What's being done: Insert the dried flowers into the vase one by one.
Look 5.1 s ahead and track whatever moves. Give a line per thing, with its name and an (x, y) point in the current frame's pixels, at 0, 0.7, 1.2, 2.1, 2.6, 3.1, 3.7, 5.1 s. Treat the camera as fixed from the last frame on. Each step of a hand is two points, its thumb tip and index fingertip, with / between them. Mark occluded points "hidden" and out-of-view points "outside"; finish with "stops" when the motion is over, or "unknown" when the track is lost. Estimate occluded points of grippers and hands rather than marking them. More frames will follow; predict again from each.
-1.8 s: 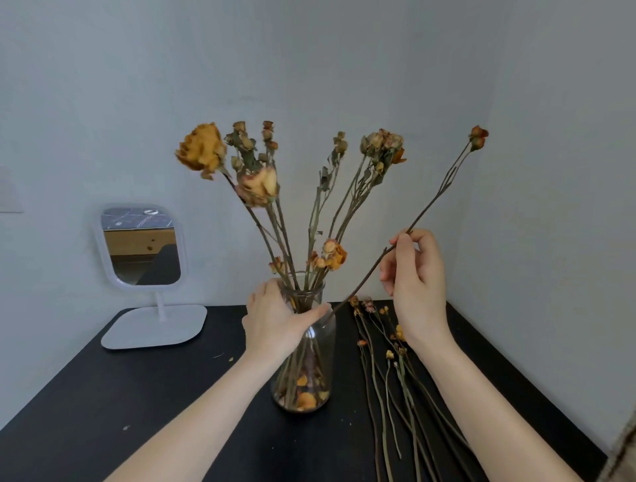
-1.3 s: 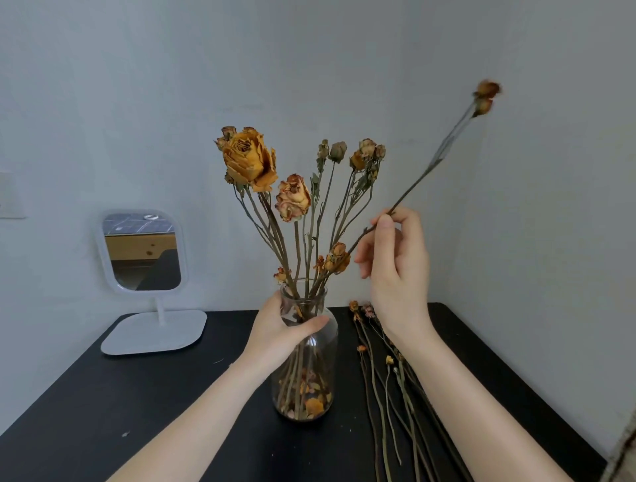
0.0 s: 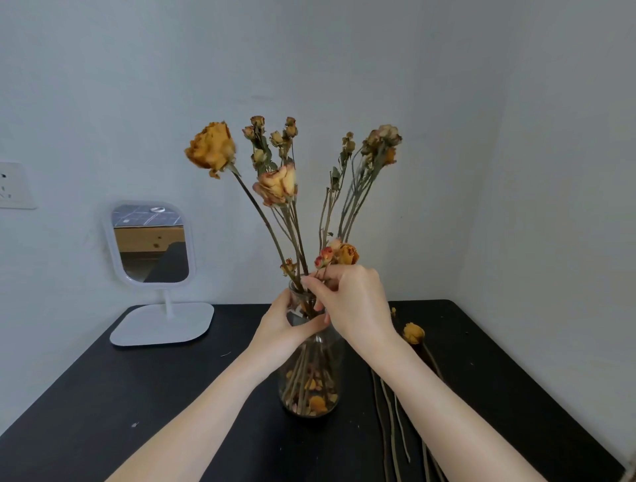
forked dried stem with red bloom: (381, 417) (381, 417) (381, 417) (386, 401) (324, 318) (192, 227) (301, 228) (343, 307)
long dark stem with orange-red bloom: hidden hidden (453, 435) (450, 413) (433, 331) (406, 307) (408, 306) (399, 315)
left hand: (334, 313)/(319, 288) (299, 369)/(296, 365) (379, 384)/(367, 385) (374, 372)/(373, 380) (299, 331)/(303, 336) (218, 238)/(239, 250) (287, 236)/(291, 240) (343, 219)/(341, 202)
right hand: (304, 273)/(304, 285) (372, 307)/(369, 301) (438, 379)/(439, 380) (428, 378)/(430, 385) (423, 318)/(422, 323) (397, 294)/(394, 298) (398, 295)/(399, 300) (391, 301)/(388, 307)

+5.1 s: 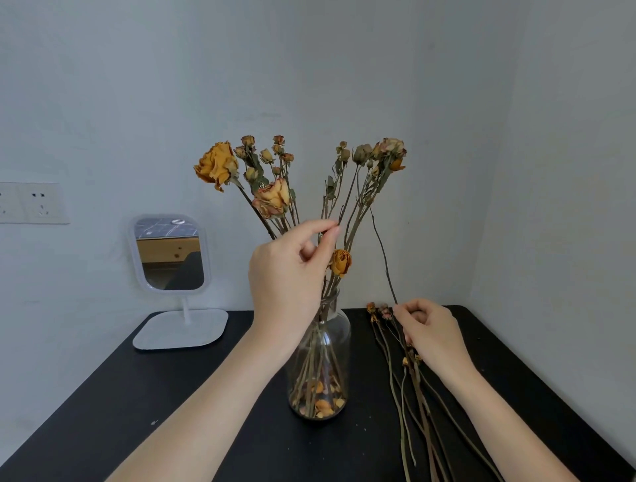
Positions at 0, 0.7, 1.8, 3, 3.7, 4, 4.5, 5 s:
clear glass vase: (319, 360) (319, 360) (312, 360) (294, 361) (287, 362) stops
long dark stem with orange-red bloom: (400, 318) (399, 320) (457, 225) (446, 172) (346, 175) (310, 176) (284, 220) (289, 249)
left hand: (338, 227)/(336, 211) (337, 232)/(334, 227) (333, 311)/(312, 293) (313, 317)/(278, 275) (301, 315)/(270, 277) (307, 312)/(275, 274) (306, 314)/(288, 284) (303, 315)/(287, 284)
right hand: (393, 305)/(391, 311) (392, 308)/(390, 311) (450, 229)/(441, 231) (445, 171)/(432, 180) (342, 180)/(337, 190) (306, 176)/(306, 183) (283, 235)/(286, 243) (279, 257)/(283, 269)

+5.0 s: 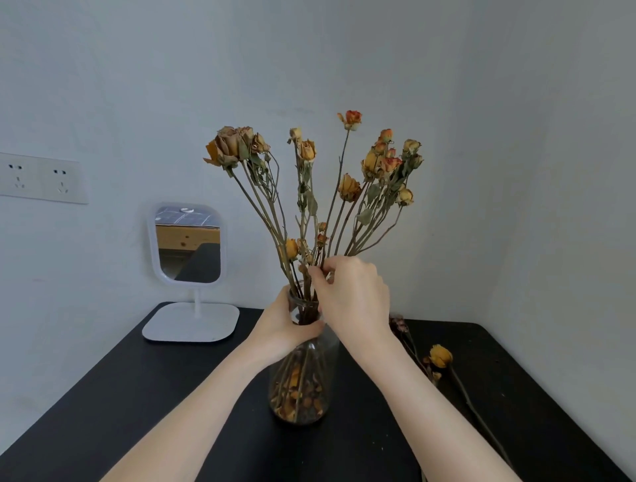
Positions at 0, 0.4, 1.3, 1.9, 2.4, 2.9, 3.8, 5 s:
long green stem with orange rosebud: (419, 407) (419, 407) (419, 407) (426, 430) (419, 417) (406, 404) (395, 408) (387, 401)
pale stem with small dark red bud: hidden hidden (450, 465) (444, 454) (460, 441) (462, 418) hidden hidden
left hand: (327, 323)/(312, 289) (328, 325)/(309, 288) (411, 402)/(405, 404) (408, 394)/(399, 403) (404, 385)/(401, 402) (401, 367)/(402, 385) (388, 381)/(389, 398) (380, 372)/(384, 382)
right hand: (312, 261)/(314, 273) (315, 263)/(317, 267) (465, 395)/(462, 394) (434, 395)/(441, 405) (442, 389)/(449, 407) (448, 365)/(448, 381) (422, 378)/(431, 382) (430, 368)/(438, 379)

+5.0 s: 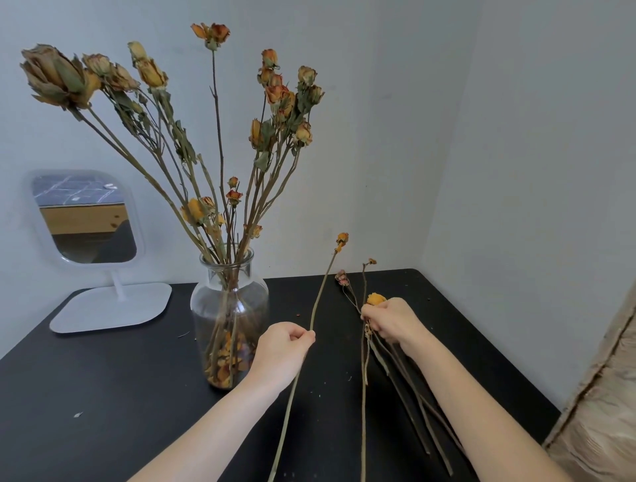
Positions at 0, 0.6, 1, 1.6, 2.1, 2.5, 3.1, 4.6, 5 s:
long green stem with orange rosebud: (304, 353) (314, 338) (245, 294) outside (75, 132) (174, 210) (170, 213) (221, 199) (221, 199)
crooked brown stem with small orange bloom: (364, 353) (371, 322) (369, 274) (338, 268) (337, 270) (330, 276) (325, 280) (340, 243) (351, 201)
left hand: (312, 326)/(315, 334) (318, 329)/(321, 336) (243, 344)/(252, 338) (20, 94)/(36, 104) (106, 145)/(114, 153) (182, 220)/(185, 223) (178, 197)/(180, 193) (256, 273)/(213, 260) (251, 286)/(232, 265)
right hand: (363, 314)/(369, 324) (378, 280)/(373, 288) (378, 240)/(373, 240) (351, 226)/(346, 228) (349, 230)/(345, 232) (341, 236)/(336, 239) (334, 242)/(330, 243) (348, 219)/(344, 219) (356, 183)/(350, 184)

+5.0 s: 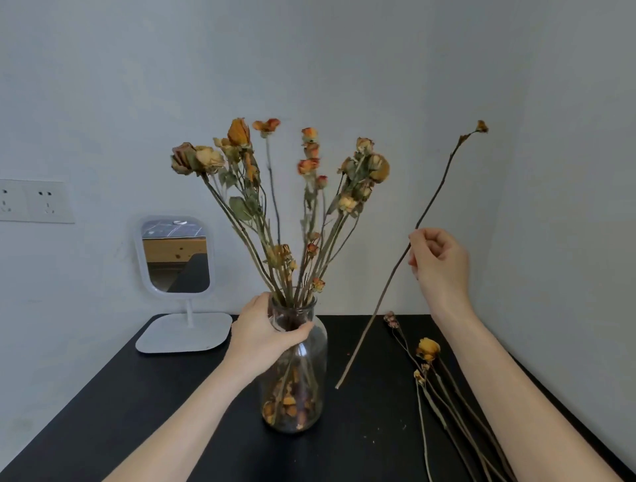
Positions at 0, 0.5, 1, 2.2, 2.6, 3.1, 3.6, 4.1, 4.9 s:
clear glass vase: (294, 368) (290, 382) (281, 382) (281, 373) (281, 374) (282, 373) (280, 373) (280, 366) (280, 366)
crooked brown stem with small orange bloom: (408, 248) (410, 239) (414, 247) (318, 174) (285, 241) (285, 265) (287, 266) (278, 258) (278, 258)
left hand: (314, 323)/(297, 302) (321, 335)/(287, 297) (303, 335)/(280, 299) (301, 323)/(275, 290) (300, 323)/(276, 289) (300, 324)/(275, 287) (299, 324)/(275, 286) (326, 424)/(316, 396) (421, 390)/(414, 397)
right hand: (414, 232)/(408, 233) (418, 221)/(409, 223) (419, 228)/(412, 231) (320, 173)/(315, 179) (277, 251)/(281, 253) (277, 255)/(277, 268) (281, 256)/(283, 253) (387, 303)/(384, 304) (439, 391)/(446, 402)

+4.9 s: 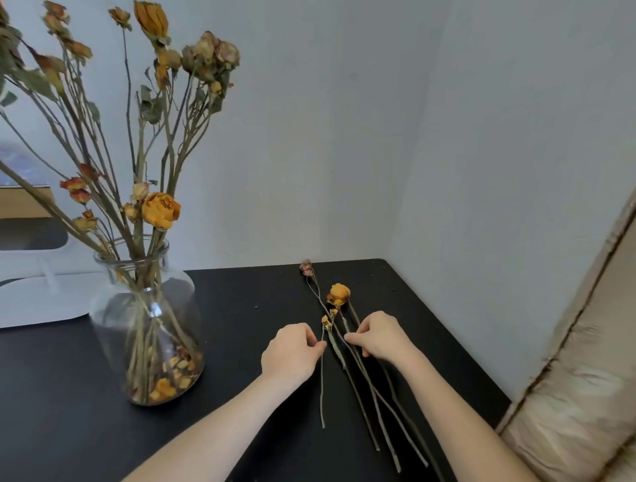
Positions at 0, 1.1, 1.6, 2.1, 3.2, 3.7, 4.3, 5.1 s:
pale stem with small dark red bud: (366, 378) (353, 332) (265, 279) (237, 271) (230, 265) (216, 277) (226, 304) (217, 113)
short thin stem with yellow bud: (322, 370) (278, 334) (43, 314) outside (84, 199) (130, 309) (147, 311) (147, 311)
left hand: (325, 335)/(317, 342) (290, 298)/(290, 307) (61, 300)/(75, 294) outside (69, 176)/(76, 173) (117, 263)/(106, 262) (176, 271)/(144, 242) (175, 271)/(142, 242)
right hand: (343, 333)/(350, 343) (341, 287)/(339, 298) (260, 234)/(260, 239) (233, 224)/(232, 234) (225, 220)/(223, 229) (211, 231)/(208, 236) (211, 271)/(213, 278) (211, 115)/(200, 117)

